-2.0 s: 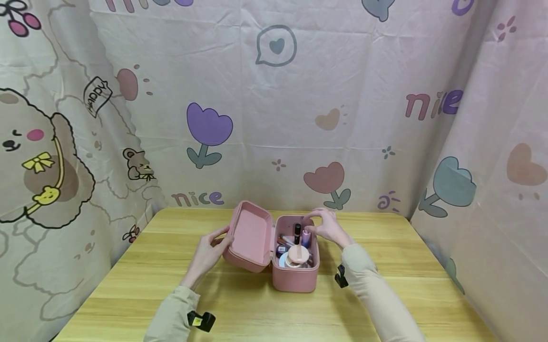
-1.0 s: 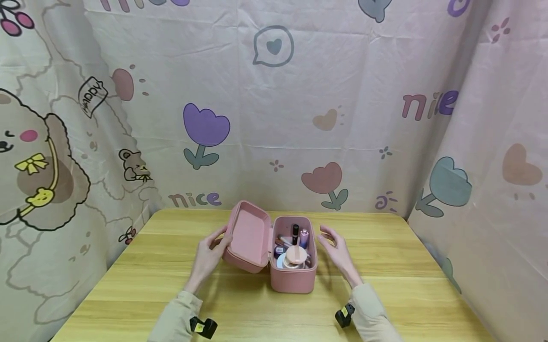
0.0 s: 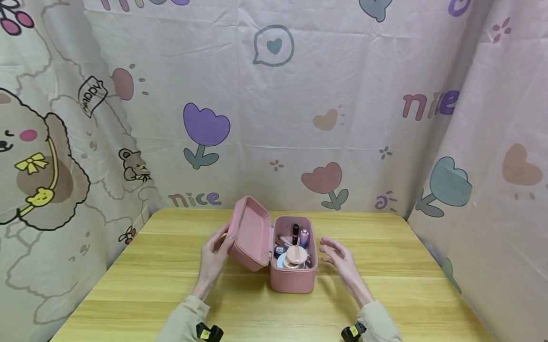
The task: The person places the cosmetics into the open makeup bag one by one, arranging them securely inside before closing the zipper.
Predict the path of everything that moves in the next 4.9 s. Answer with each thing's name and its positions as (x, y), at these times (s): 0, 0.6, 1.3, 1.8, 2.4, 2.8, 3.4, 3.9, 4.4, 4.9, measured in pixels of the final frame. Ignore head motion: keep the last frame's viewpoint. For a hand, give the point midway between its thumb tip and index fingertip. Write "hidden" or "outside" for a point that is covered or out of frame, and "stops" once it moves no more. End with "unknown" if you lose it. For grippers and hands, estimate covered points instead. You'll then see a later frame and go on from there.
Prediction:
left hand: (225, 232) (234, 232) (250, 233) (260, 239) (258, 244) (263, 247) (265, 246) (265, 246) (263, 253) (265, 257)

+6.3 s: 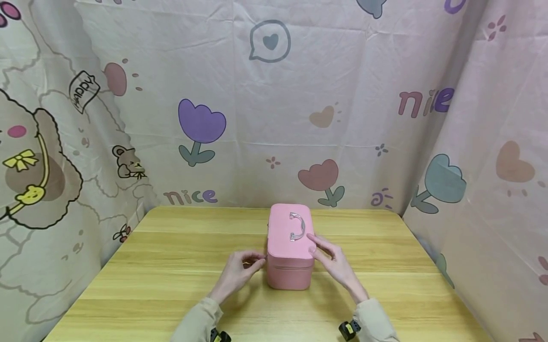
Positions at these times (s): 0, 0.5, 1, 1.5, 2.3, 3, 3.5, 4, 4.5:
left hand: (259, 264) (259, 268) (264, 278) (281, 282) (295, 281) (276, 271) (274, 248) (274, 242) (273, 242)

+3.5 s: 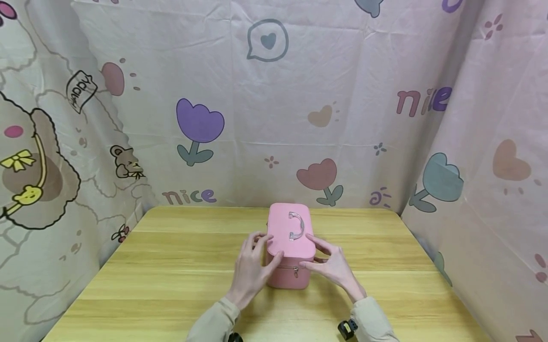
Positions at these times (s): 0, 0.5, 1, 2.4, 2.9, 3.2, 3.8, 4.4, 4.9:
left hand: (272, 247) (272, 241) (272, 242) (271, 242) (270, 242) (270, 242) (266, 240) (250, 235) (255, 235)
right hand: (299, 252) (299, 251) (301, 250) (294, 282) (305, 281) (315, 276) (308, 275) (288, 280) (279, 278)

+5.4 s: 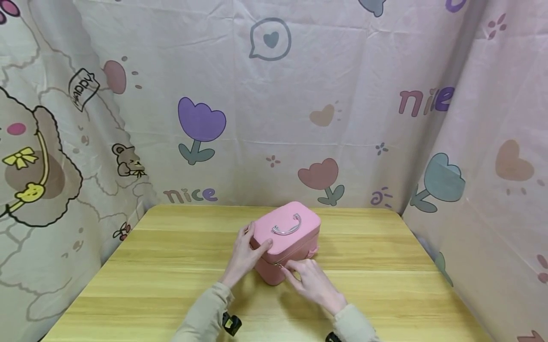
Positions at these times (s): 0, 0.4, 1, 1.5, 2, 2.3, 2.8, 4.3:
right hand: (277, 274) (279, 273) (296, 266) (302, 260) (297, 270) (291, 271) (291, 274) (319, 268)

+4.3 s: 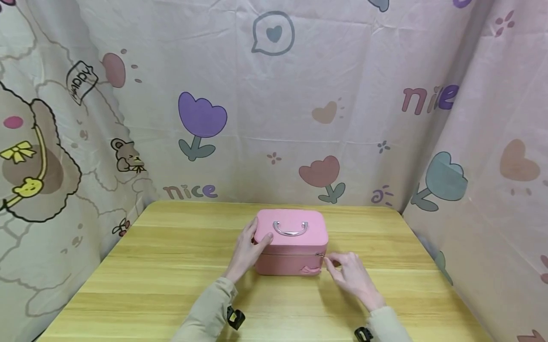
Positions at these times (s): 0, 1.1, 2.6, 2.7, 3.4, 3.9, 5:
right hand: (320, 266) (319, 265) (284, 274) (283, 274) (285, 276) (298, 276) (313, 262)

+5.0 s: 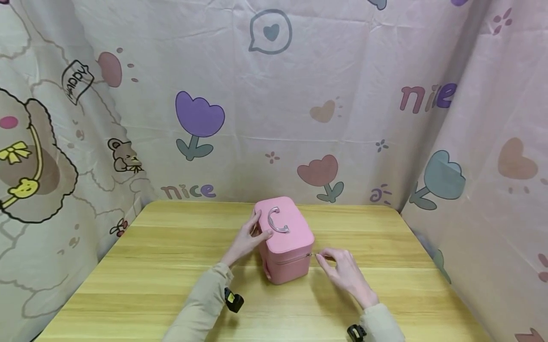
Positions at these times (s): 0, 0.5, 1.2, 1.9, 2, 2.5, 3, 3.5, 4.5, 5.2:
left hand: (259, 223) (267, 233) (261, 234) (258, 229) stops
right hand: (311, 262) (308, 259) (301, 264) (288, 269) (288, 269) (284, 271) (285, 274) (290, 273) (299, 263) (300, 261)

